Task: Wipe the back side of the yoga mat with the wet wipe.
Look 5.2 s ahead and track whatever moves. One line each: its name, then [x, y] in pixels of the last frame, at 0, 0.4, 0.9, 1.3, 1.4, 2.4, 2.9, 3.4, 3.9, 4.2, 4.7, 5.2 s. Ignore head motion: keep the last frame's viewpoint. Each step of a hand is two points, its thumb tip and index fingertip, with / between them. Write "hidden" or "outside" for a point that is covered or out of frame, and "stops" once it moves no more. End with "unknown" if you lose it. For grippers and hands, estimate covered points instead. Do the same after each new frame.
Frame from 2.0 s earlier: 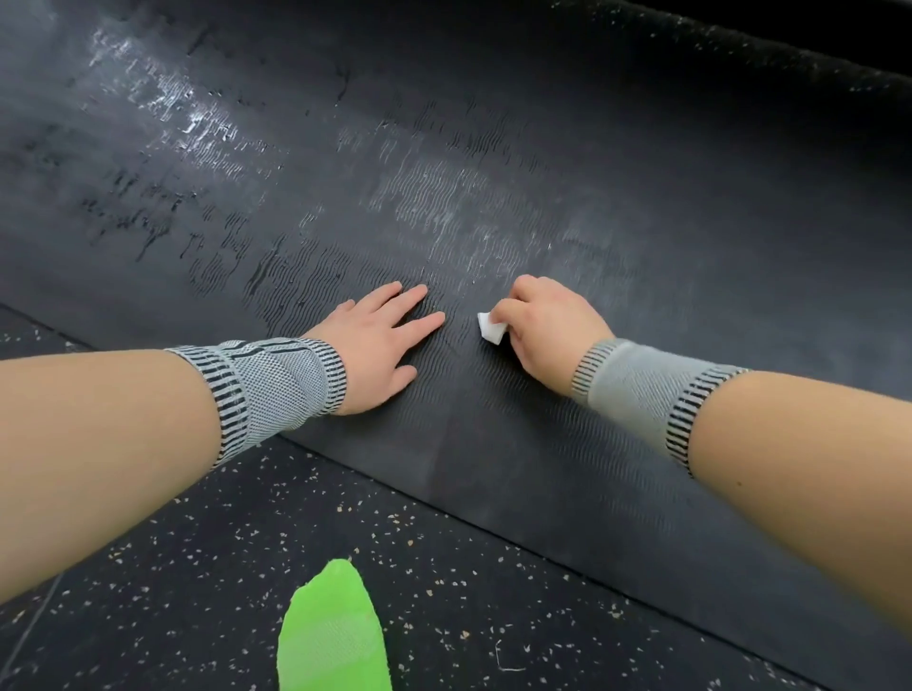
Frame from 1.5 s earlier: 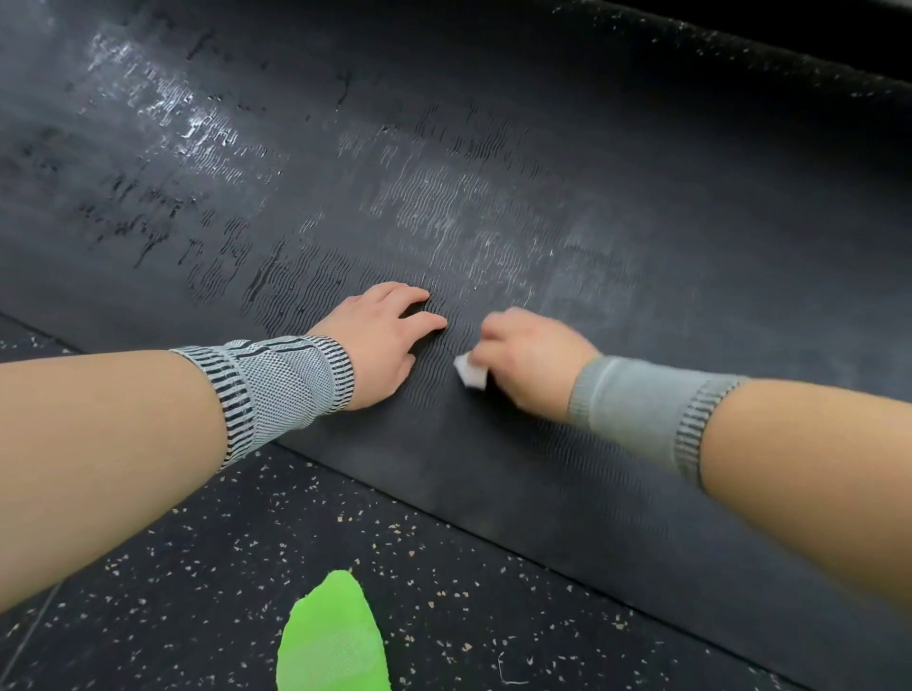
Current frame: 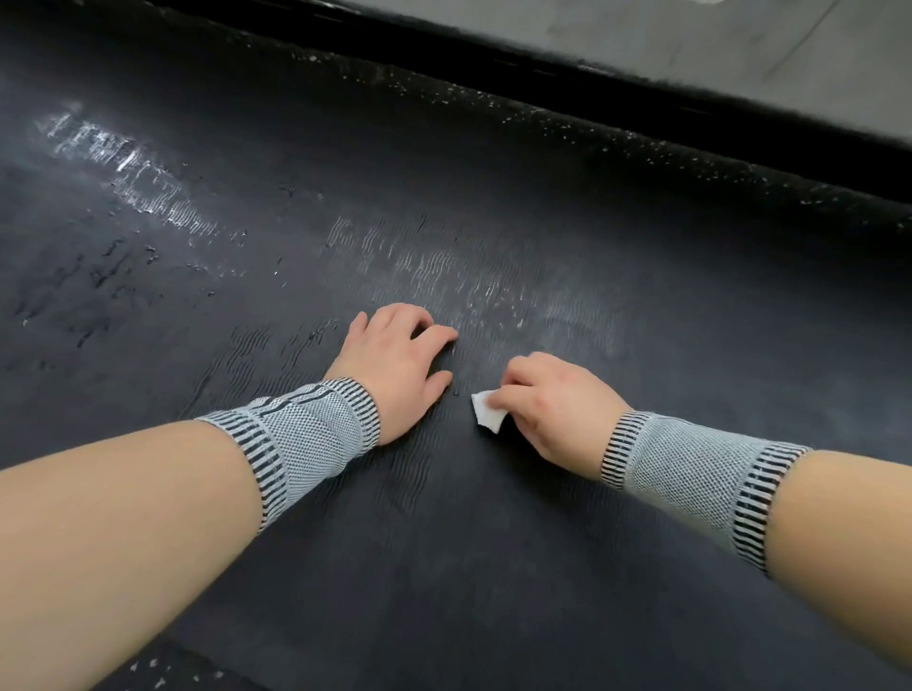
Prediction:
white folded wet wipe: [489, 410] [507, 323] [523, 286] [545, 229] [559, 186] [532, 179] [526, 172] [507, 219] [496, 273] [526, 198] [515, 231] [482, 308]
left hand: [450, 368]/[451, 322] [475, 314]/[463, 229] [476, 316]/[464, 231] [476, 319]/[465, 235] [474, 317]/[464, 234] [472, 319]/[464, 234] [473, 321]/[464, 235] [473, 318]/[464, 234] [474, 320]/[464, 232] [474, 319]/[464, 230] [479, 314]/[466, 224] [411, 362]/[439, 277]
right hand: [527, 426]/[509, 422] [527, 321]/[507, 317] [540, 279]/[523, 273] [563, 221]/[551, 215] [571, 179]/[562, 176] [538, 167]/[531, 165] [535, 162]/[528, 158] [520, 203]/[505, 201] [517, 280]/[502, 276] [540, 185]/[531, 180] [528, 214]/[520, 207] [499, 295]/[490, 287]

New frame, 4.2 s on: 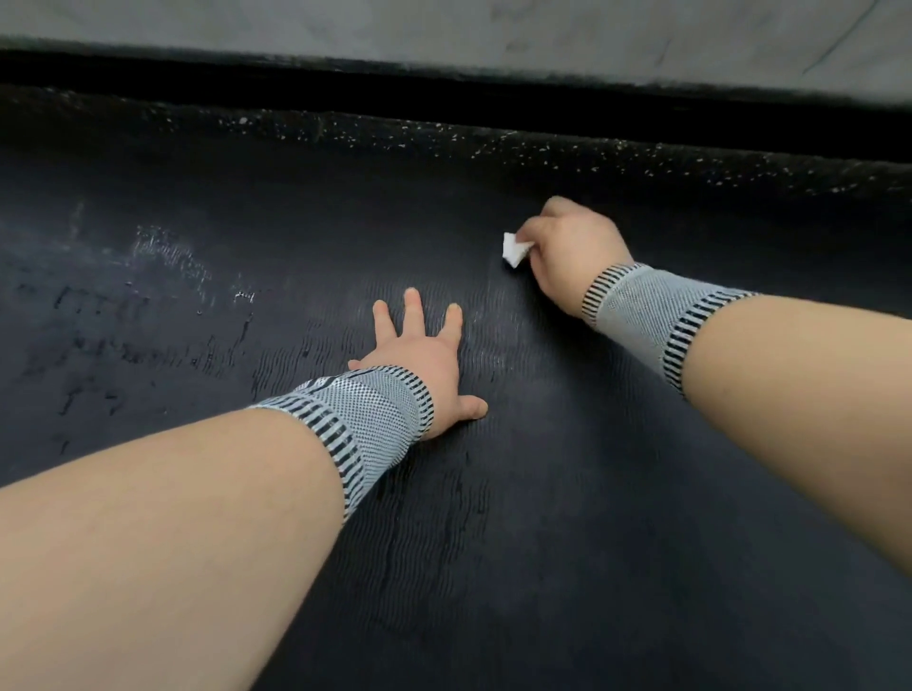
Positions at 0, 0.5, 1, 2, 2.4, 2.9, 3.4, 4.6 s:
white folded wet wipe: [516, 249] [511, 293] [490, 396] [497, 484] [506, 414] [481, 509] outside [416, 657]
left hand: [484, 406]/[452, 299] [488, 402]/[454, 294] [424, 476]/[436, 366] [419, 567]/[431, 437] [417, 563]/[428, 434] [410, 604]/[426, 493] [386, 662]/[410, 529] outside/[357, 556]
right hand: [529, 235]/[518, 225] [523, 275]/[511, 264] [507, 383]/[495, 368] [514, 480]/[505, 461] [524, 416]/[515, 393] [499, 501]/[480, 476] outside [444, 663]/[414, 631]

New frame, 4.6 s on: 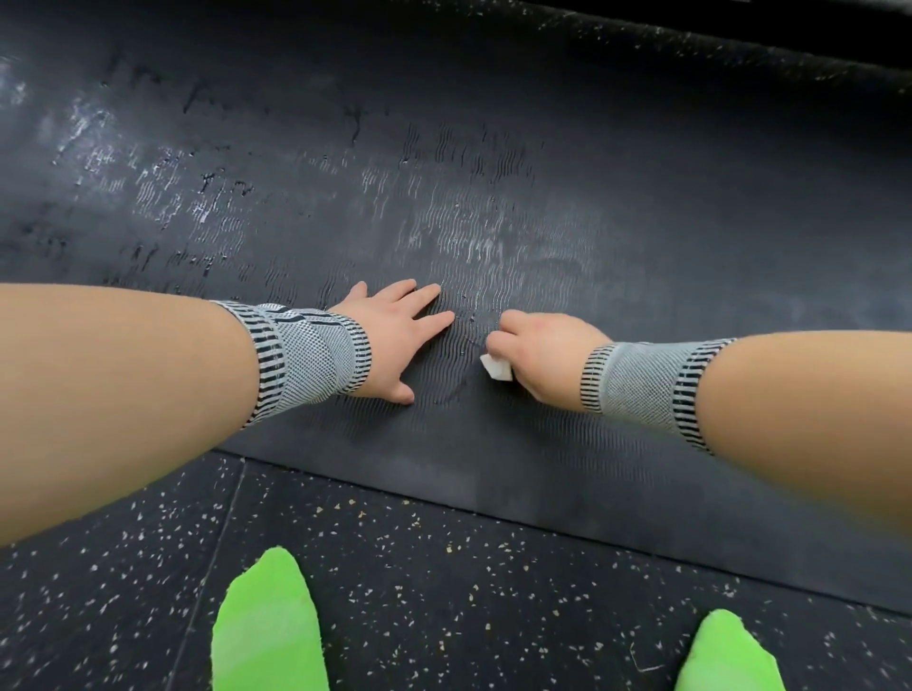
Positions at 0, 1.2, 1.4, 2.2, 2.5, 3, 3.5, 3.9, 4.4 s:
white folded wet wipe: [497, 366] [489, 321] [463, 420] [508, 258] [496, 299] [513, 232] [526, 187] [544, 78] [547, 41]
left hand: [413, 395]/[450, 304] [421, 352]/[436, 287] [430, 332]/[439, 288] [457, 279]/[459, 245] [463, 261]/[458, 236] [474, 189]/[465, 137] [499, 174]/[481, 100] [495, 187]/[480, 107] [493, 190]/[480, 111]
right hand: [519, 367]/[496, 350] [511, 316]/[491, 305] [515, 440]/[490, 422] [525, 244]/[510, 238] [520, 295]/[514, 308] [534, 230]/[525, 239] [545, 190]/[530, 195] [555, 61]/[543, 61] [559, 30]/[548, 29]

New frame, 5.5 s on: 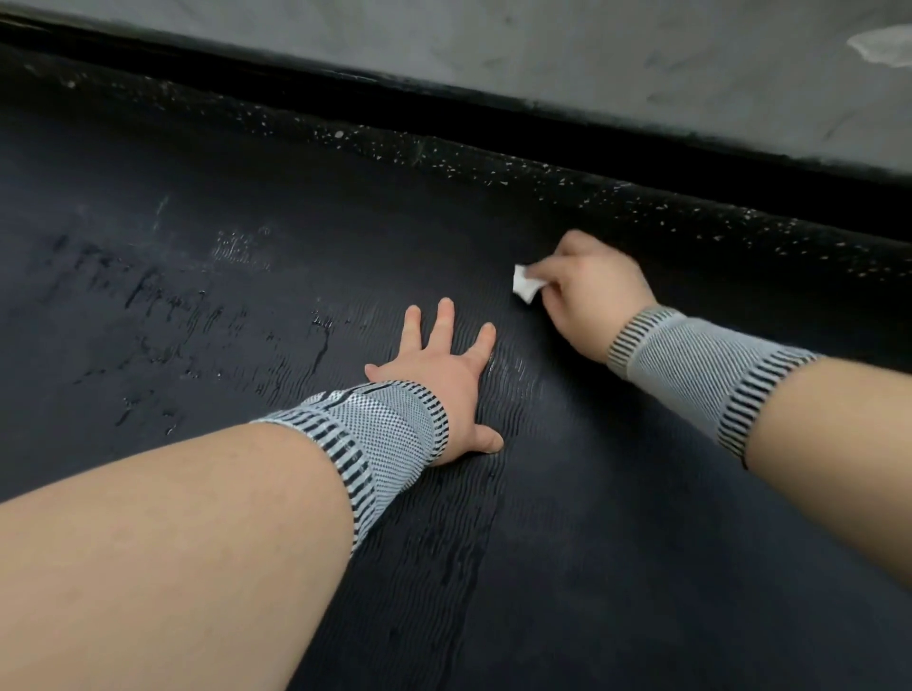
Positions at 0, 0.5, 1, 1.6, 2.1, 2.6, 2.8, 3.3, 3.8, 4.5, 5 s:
white folded wet wipe: [527, 284] [522, 299] [531, 285] [496, 399] [499, 399] [497, 441] [430, 634] outside outside outside outside
left hand: [498, 443]/[490, 321] [498, 441]/[488, 318] [498, 438]/[489, 314] [452, 434]/[476, 315] [452, 450]/[447, 380] [426, 549]/[441, 406] [425, 549]/[433, 441] outside/[400, 545] outside/[360, 625] outside/[360, 639] outside
right hand: [539, 273]/[527, 258] [538, 296]/[525, 279] [548, 281]/[542, 267] [517, 398]/[506, 383] [519, 400]/[511, 381] [516, 434]/[511, 414] [451, 645]/[446, 623] outside outside outside outside

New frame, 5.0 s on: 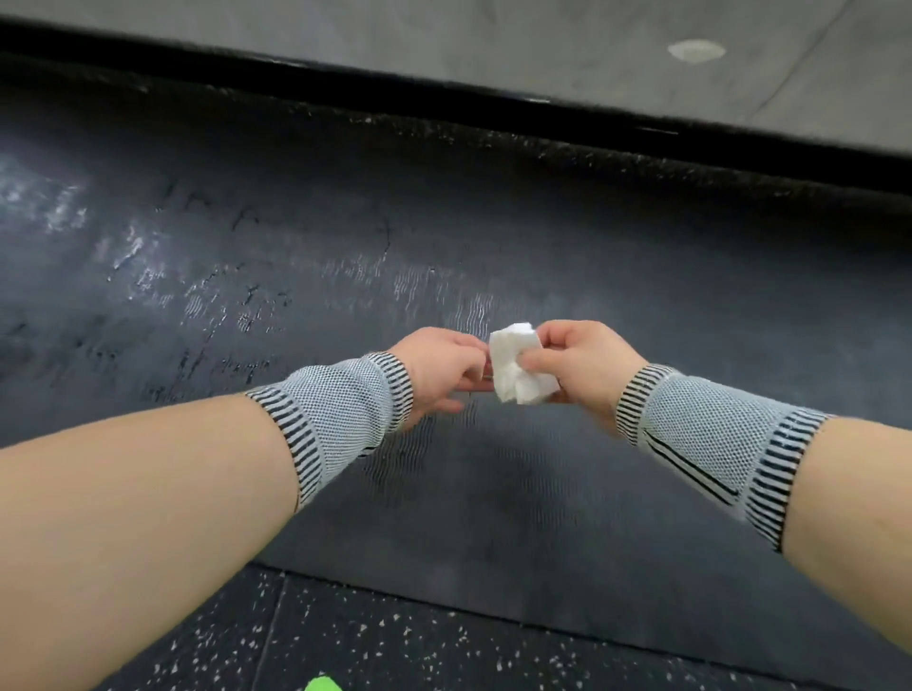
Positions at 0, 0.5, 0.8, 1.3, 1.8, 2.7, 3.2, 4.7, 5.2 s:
white folded wet wipe: [520, 363] [499, 344] [504, 347] [489, 344] [495, 352] [439, 421] [424, 522] [453, 384] [461, 352]
left hand: [475, 378]/[510, 369] [490, 348]/[493, 327] [487, 351]/[477, 349] [477, 341]/[479, 335] [478, 341]/[478, 350] [381, 458]/[402, 400] [378, 467]/[405, 401] [411, 398]/[417, 356] [411, 394]/[417, 358]
right hand: [519, 363]/[515, 361] [507, 339]/[506, 323] [506, 325]/[506, 325] [516, 315]/[508, 315] [500, 326]/[498, 323] [457, 438]/[449, 431] [458, 547]/[445, 533] [482, 397]/[471, 392] [484, 361]/[470, 358]

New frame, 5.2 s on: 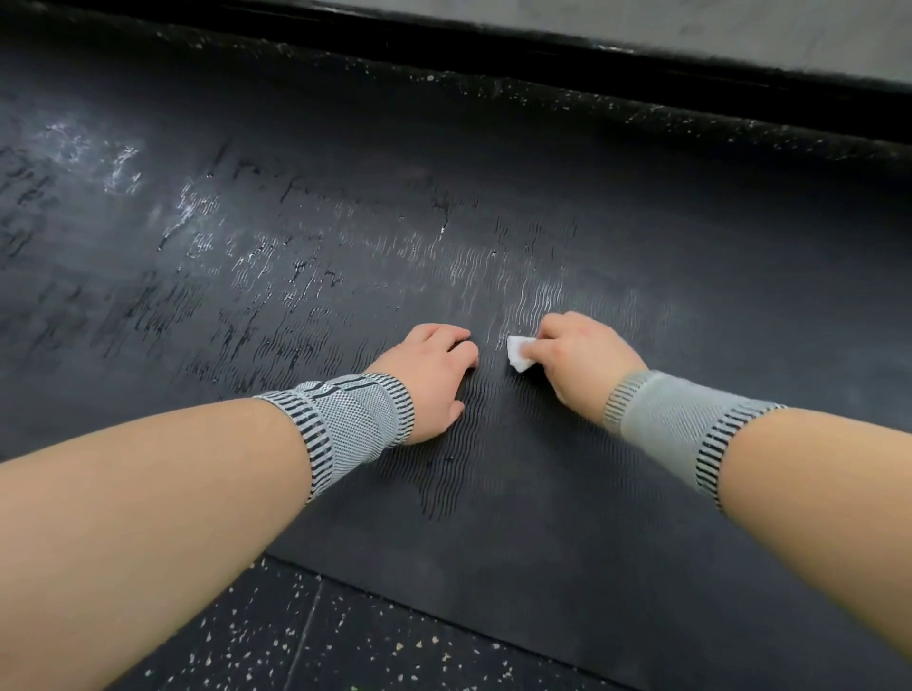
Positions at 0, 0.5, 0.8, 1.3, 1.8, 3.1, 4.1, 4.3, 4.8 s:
white folded wet wipe: [522, 352] [525, 334] [510, 403] [516, 361] [539, 281] [550, 166] [531, 199] [541, 129] [519, 134]
left hand: [464, 396]/[472, 355] [465, 385]/[482, 327] [458, 373]/[484, 331] [478, 329]/[480, 295] [486, 211]/[453, 178] [488, 201]/[442, 180] [490, 203]/[443, 182] [491, 203]/[443, 183] [489, 209]/[442, 195]
right hand: [548, 364]/[532, 359] [550, 345]/[533, 339] [552, 416]/[537, 415] [555, 385]/[538, 373] [571, 308]/[560, 294] [572, 184]/[558, 177] [553, 196]/[537, 200] [552, 122]/[542, 135] [531, 129]/[519, 130]

